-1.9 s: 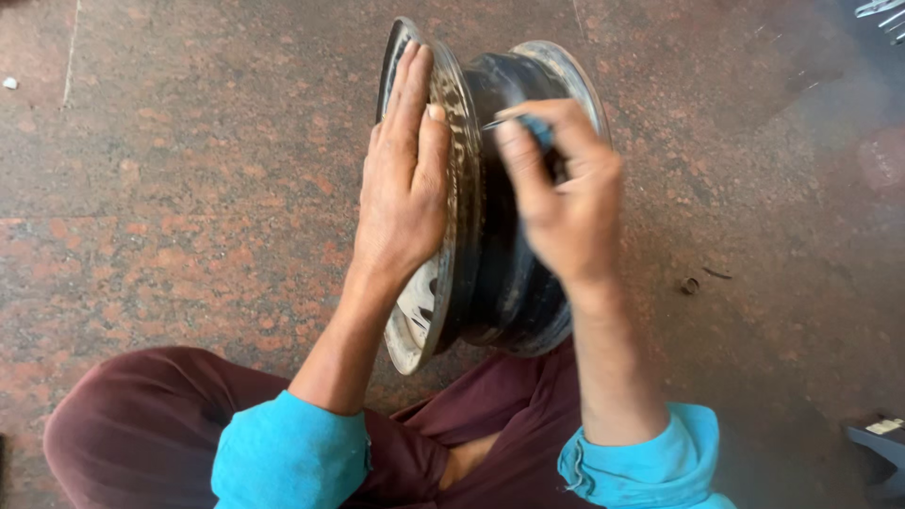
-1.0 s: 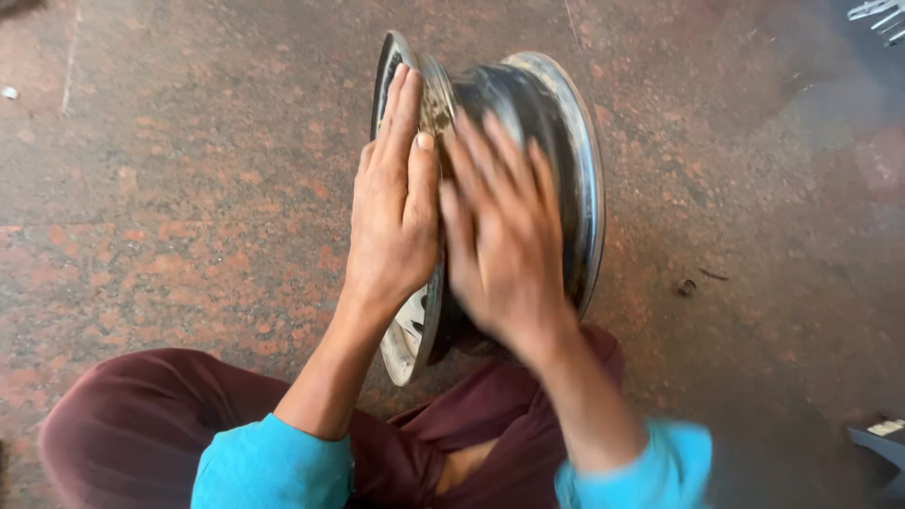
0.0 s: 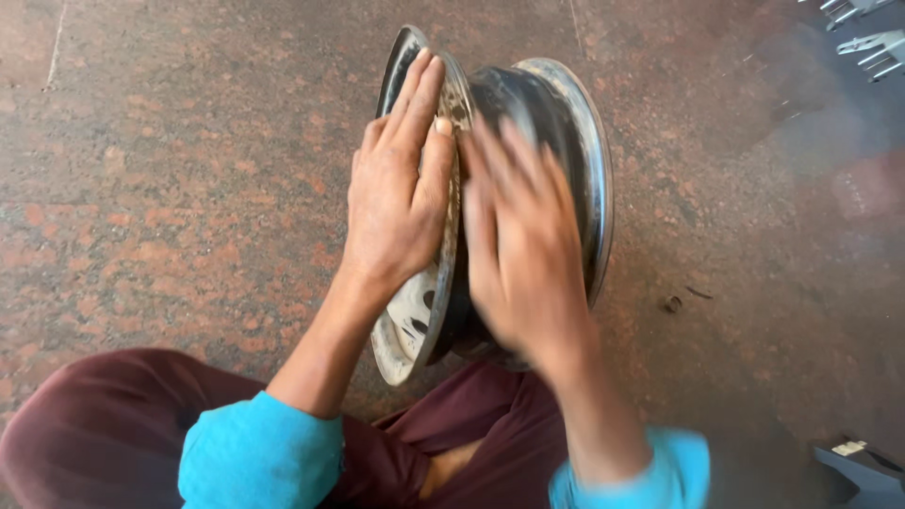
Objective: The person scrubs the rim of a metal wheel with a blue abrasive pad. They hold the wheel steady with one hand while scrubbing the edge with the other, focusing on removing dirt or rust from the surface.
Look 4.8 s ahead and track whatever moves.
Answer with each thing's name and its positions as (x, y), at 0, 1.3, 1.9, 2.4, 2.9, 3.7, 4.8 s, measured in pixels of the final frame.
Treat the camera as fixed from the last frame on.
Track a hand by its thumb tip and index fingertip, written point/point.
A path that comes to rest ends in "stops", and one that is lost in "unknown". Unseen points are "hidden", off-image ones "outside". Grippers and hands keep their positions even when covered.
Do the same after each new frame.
right hand: (480, 190)/(470, 137) (479, 221)/(471, 157) (463, 192)/(461, 136) (469, 233)/(473, 170) (464, 138)/(459, 97) (471, 144)/(462, 100) (463, 126)/(455, 90)

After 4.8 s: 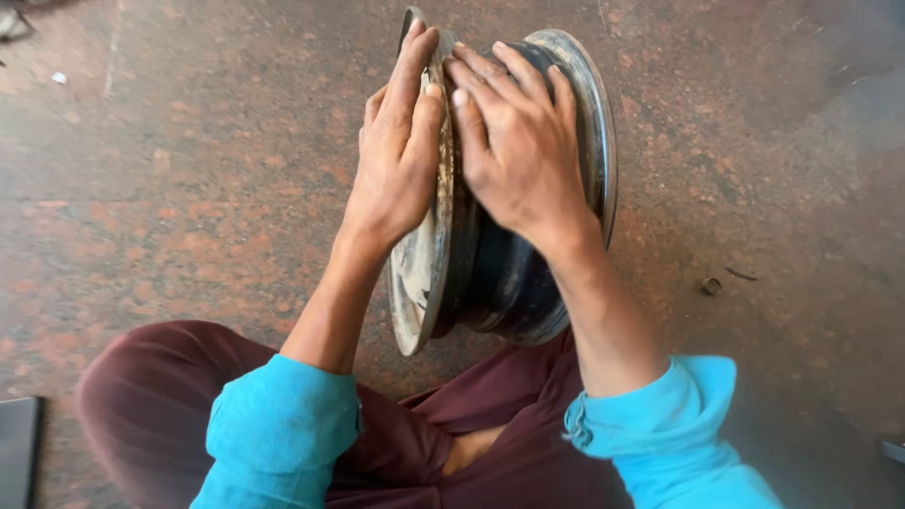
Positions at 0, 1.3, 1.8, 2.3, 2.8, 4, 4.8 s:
black steel wheel rim: (499, 185) (496, 184) (486, 188) (480, 187) (482, 189) (470, 184) (477, 186)
maroon and blue abrasive pad: hidden (491, 139) (475, 111) (481, 120) (491, 135) (480, 125) (498, 142)
left hand: (433, 95)/(425, 30) (435, 113)/(422, 50) (429, 110)/(419, 45) (425, 116)/(414, 49) (424, 124)/(414, 58) (425, 127)/(410, 65) (464, 210)/(428, 76)
right hand: (462, 100)/(456, 68) (481, 181)/(468, 140) (468, 138)/(456, 104) (488, 156)/(461, 125) (496, 177)/(470, 138) (474, 199)/(454, 130) (494, 226)/(475, 153)

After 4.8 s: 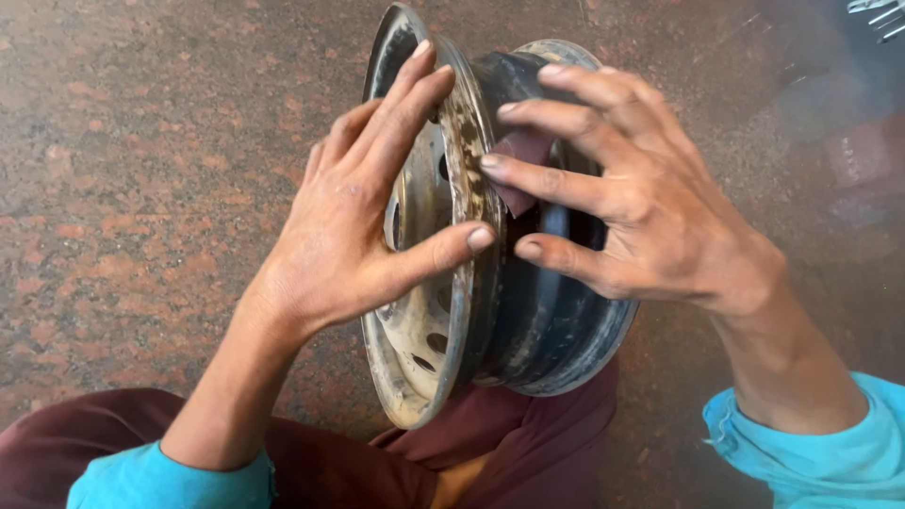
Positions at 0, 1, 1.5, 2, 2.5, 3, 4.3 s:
black steel wheel rim: (498, 219) (485, 215) (490, 218) (493, 217) (494, 218) (494, 214) (500, 188)
maroon and blue abrasive pad: (519, 167) (500, 132) (503, 143) (504, 139) (497, 151) (498, 186) (482, 126)
left hand: (481, 247)/(440, 82) (468, 235)/(429, 80) (479, 253)/(446, 92) (481, 244)/(443, 91) (479, 244)/(443, 86) (477, 235)/(438, 88) (442, 95)/outside
right hand: (513, 264)/(489, 175) (485, 247)/(478, 137) (519, 157)/(497, 128) (510, 144)/(498, 115) (507, 159)/(492, 132) (509, 195)/(491, 163) (479, 163)/(473, 101)

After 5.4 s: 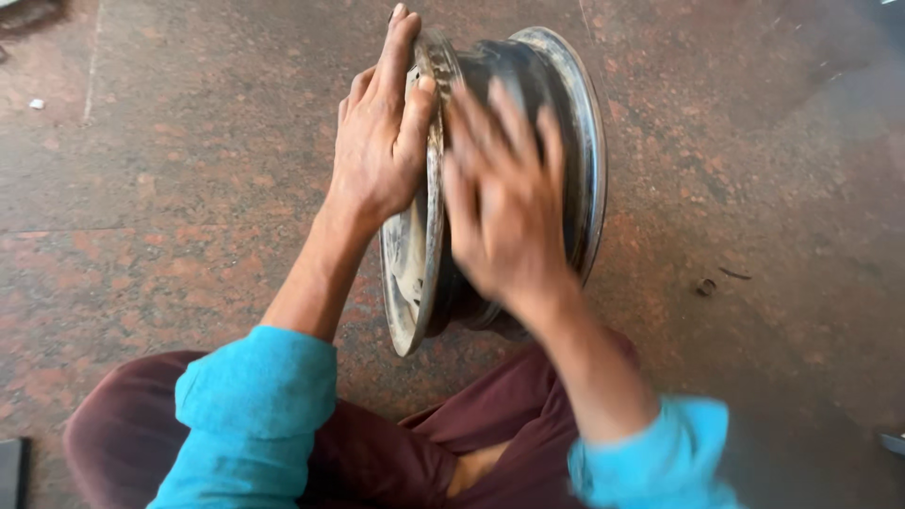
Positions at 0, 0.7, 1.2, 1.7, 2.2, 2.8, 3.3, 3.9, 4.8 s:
black steel wheel rim: (489, 184) (486, 179) (482, 182) (483, 181) (487, 182) (493, 184) (484, 184) (492, 188) (478, 170)
maroon and blue abrasive pad: hidden (454, 184) (450, 145) (448, 185) (454, 198) (462, 214) (456, 175) (470, 138) (566, 202)
left hand: (422, 90)/(402, 18) (419, 70)/(404, 4) (411, 65)/(403, 6) (409, 60)/(399, 1) (414, 91)/(409, 29) (420, 97)/(410, 39) (412, 98)/(409, 32) (426, 108)/(415, 43) (417, 132)/(400, 62)
right hand: (453, 167)/(452, 108) (434, 218)/(451, 151) (437, 177)/(442, 122) (417, 213)/(438, 140) (428, 166)/(440, 94) (435, 248)/(452, 169) (432, 197)/(459, 136) (435, 163)/(445, 109) (535, 193)/(566, 166)

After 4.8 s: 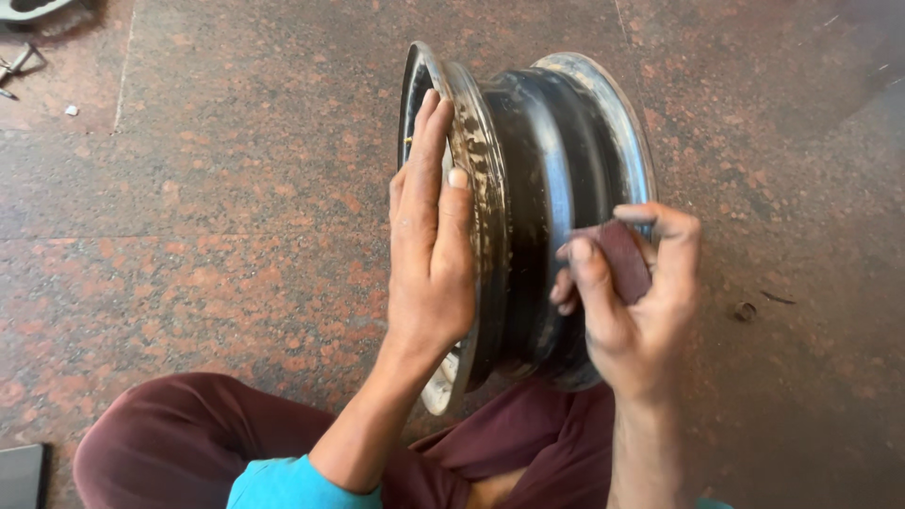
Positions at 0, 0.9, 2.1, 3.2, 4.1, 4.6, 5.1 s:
maroon and blue abrasive pad: (617, 259) (524, 241) (535, 213) (525, 177) (523, 185) (532, 225) (513, 171)
left hand: (455, 182)/(438, 104) (462, 171)/(447, 101) (469, 163)/(446, 98) (462, 162)/(447, 88) (468, 171)/(451, 97) (465, 191)/(451, 110) (464, 189)/(453, 112)
right hand: (581, 247)/(618, 217) (516, 242)/(533, 212) (509, 203)/(512, 208) (505, 167)/(512, 184) (509, 178)/(514, 196) (513, 194)/(517, 209) (497, 168)/(504, 179)

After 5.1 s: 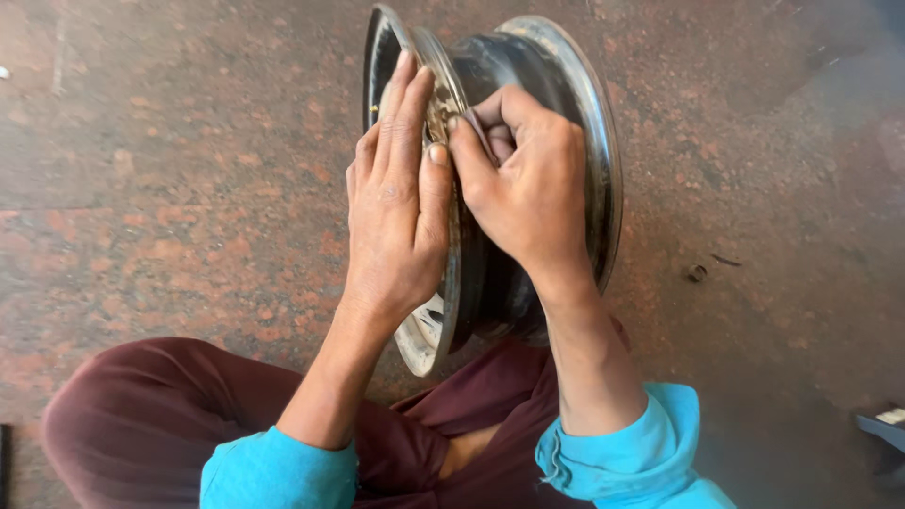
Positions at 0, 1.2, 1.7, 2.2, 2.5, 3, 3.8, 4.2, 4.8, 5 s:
black steel wheel rim: (491, 187) (487, 180) (491, 179) (494, 194) (490, 188) (498, 195) (494, 190) (507, 199) (504, 189) (502, 186)
maroon and blue abrasive pad: (481, 134) (489, 165) (494, 230) (487, 151) (494, 176) (486, 148) (493, 211) (475, 276) (464, 151) (470, 225)
left hand: (432, 151)/(419, 74) (437, 181)/(415, 92) (432, 170)/(410, 96) (432, 156)/(412, 84) (426, 141)/(406, 70) (432, 137)/(411, 59) (431, 153)/(414, 75) (420, 167)/(404, 91) stops
right hand: (465, 131)/(472, 142) (473, 156)/(480, 176) (478, 204)/(479, 213) (472, 143)/(478, 160) (474, 158)/(475, 173) (467, 140)/(471, 153) (471, 194)/(467, 216) (472, 251)/(463, 256) (454, 156)/(446, 166) (458, 199)/(454, 206)

